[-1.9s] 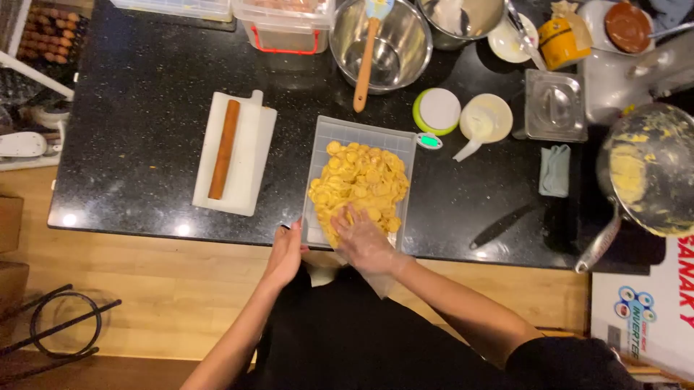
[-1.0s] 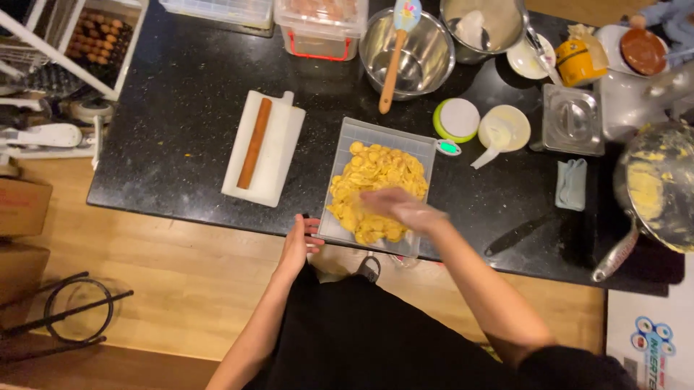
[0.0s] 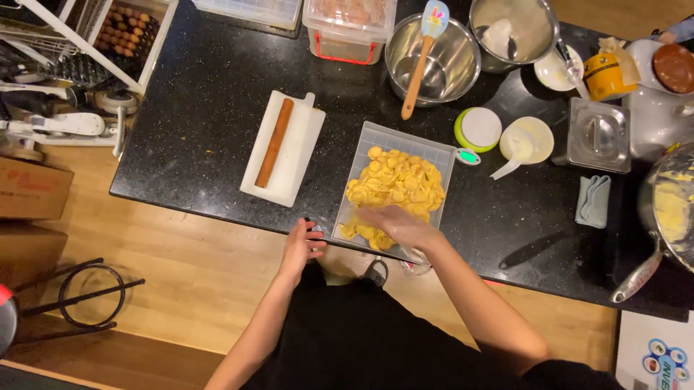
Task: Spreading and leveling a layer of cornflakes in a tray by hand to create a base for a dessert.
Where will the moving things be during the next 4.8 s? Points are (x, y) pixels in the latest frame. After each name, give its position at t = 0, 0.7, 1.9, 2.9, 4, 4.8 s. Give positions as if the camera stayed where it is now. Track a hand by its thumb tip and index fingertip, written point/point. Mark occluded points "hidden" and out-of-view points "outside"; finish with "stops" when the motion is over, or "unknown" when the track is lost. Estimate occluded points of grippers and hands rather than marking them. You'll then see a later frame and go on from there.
left hand: (300, 219)/(313, 224) (306, 224)/(320, 230) (429, 251)/(428, 277) (360, 253)/(359, 268) (341, 243)/(341, 254) (332, 247)/(331, 260)
right hand: (357, 205)/(358, 213) (345, 248)/(354, 215) (392, 191)/(403, 176) (363, 205)/(404, 157) (376, 213)/(387, 201) (389, 187)/(387, 184)

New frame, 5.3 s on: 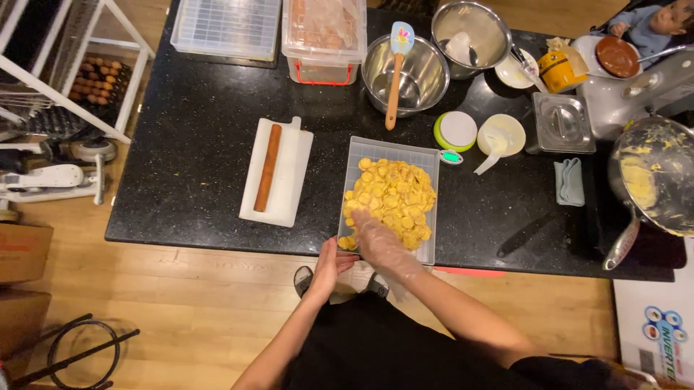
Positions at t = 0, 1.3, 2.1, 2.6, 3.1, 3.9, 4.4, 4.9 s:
left hand: (329, 238)/(339, 236) (321, 227)/(338, 239) stops
right hand: (356, 243)/(353, 215) (340, 238)/(350, 212) (351, 223)/(352, 224) (353, 223)/(355, 223) (344, 246)/(344, 236) (358, 236)/(360, 230) (352, 246)/(359, 229) (356, 236)/(358, 225)

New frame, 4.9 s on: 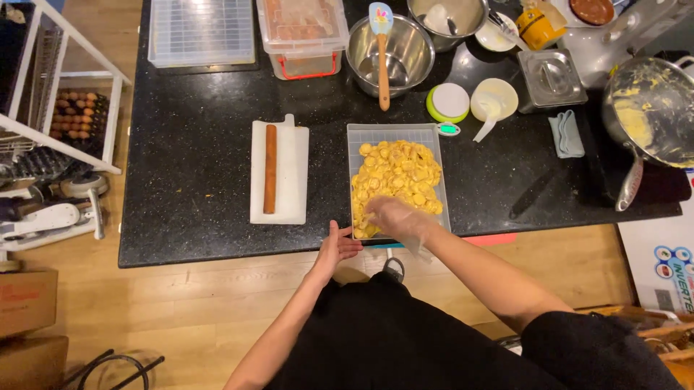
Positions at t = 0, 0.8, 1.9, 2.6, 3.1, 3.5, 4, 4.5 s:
left hand: (331, 220)/(352, 229) (330, 222)/(352, 228) (329, 222)/(351, 229) (325, 222)/(350, 228) (443, 247)/(421, 247) (431, 250)/(421, 264) (350, 234)/(347, 234) (340, 224)/(348, 231)
right hand: (369, 221)/(369, 211) (370, 224)/(365, 216) (364, 226)/(372, 217) (359, 221)/(385, 219) (399, 152)/(403, 162) (388, 171)/(393, 168) (360, 213)/(363, 208) (355, 222)/(355, 216)

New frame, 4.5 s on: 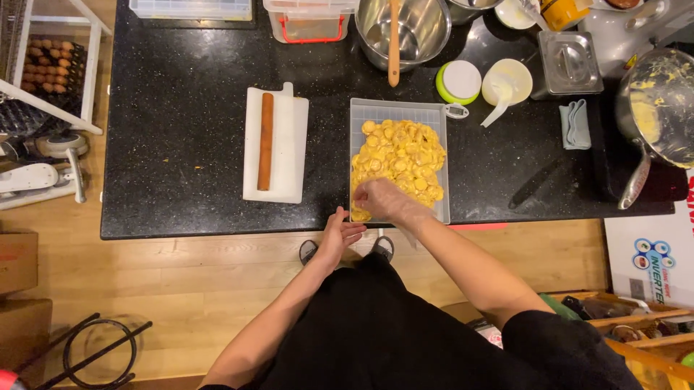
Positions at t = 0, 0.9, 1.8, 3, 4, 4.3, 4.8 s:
right hand: (355, 204)/(355, 198) (370, 199)/(373, 193) (374, 214)/(376, 208) (374, 219)/(376, 214) (388, 222)/(385, 211) (372, 217)/(371, 210) (373, 222)/(374, 217)

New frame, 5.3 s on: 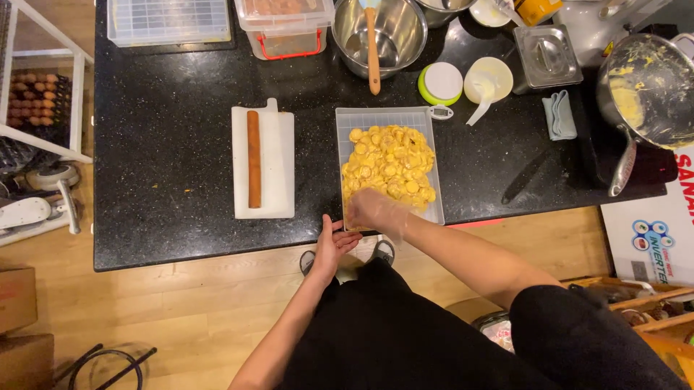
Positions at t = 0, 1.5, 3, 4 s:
clear square plastic tray: (388, 168) (388, 168) (416, 175) (413, 174)
sticky yellow cornflake mixture: (387, 174) (385, 176) (416, 180) (410, 179)
left hand: (324, 213)/(344, 222) (321, 213)/(342, 221) (341, 160)/(342, 160) (411, 248)/(377, 237)
right hand: (352, 227)/(353, 222) (378, 216)/(377, 214) (390, 211)/(401, 209) (389, 212)/(379, 195)

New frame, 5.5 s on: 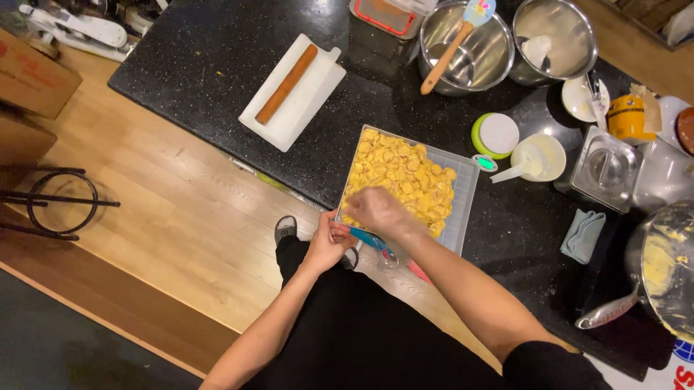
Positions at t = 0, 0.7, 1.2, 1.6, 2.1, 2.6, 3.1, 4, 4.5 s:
left hand: (352, 238)/(338, 214) (353, 239)/(338, 217) (352, 237)/(339, 213) (354, 232)/(339, 209) (353, 228)/(338, 206) (352, 228)/(340, 208) (350, 227)/(340, 207) (345, 215)/(342, 198) (347, 215)/(340, 198)
right hand: (345, 214)/(350, 214) (346, 209)/(348, 210) (352, 218)/(353, 209) (353, 215)/(353, 214) (365, 189)/(361, 175) (362, 188)/(362, 169) (379, 212)/(389, 194) (384, 186)/(394, 181) (365, 172)/(368, 173)

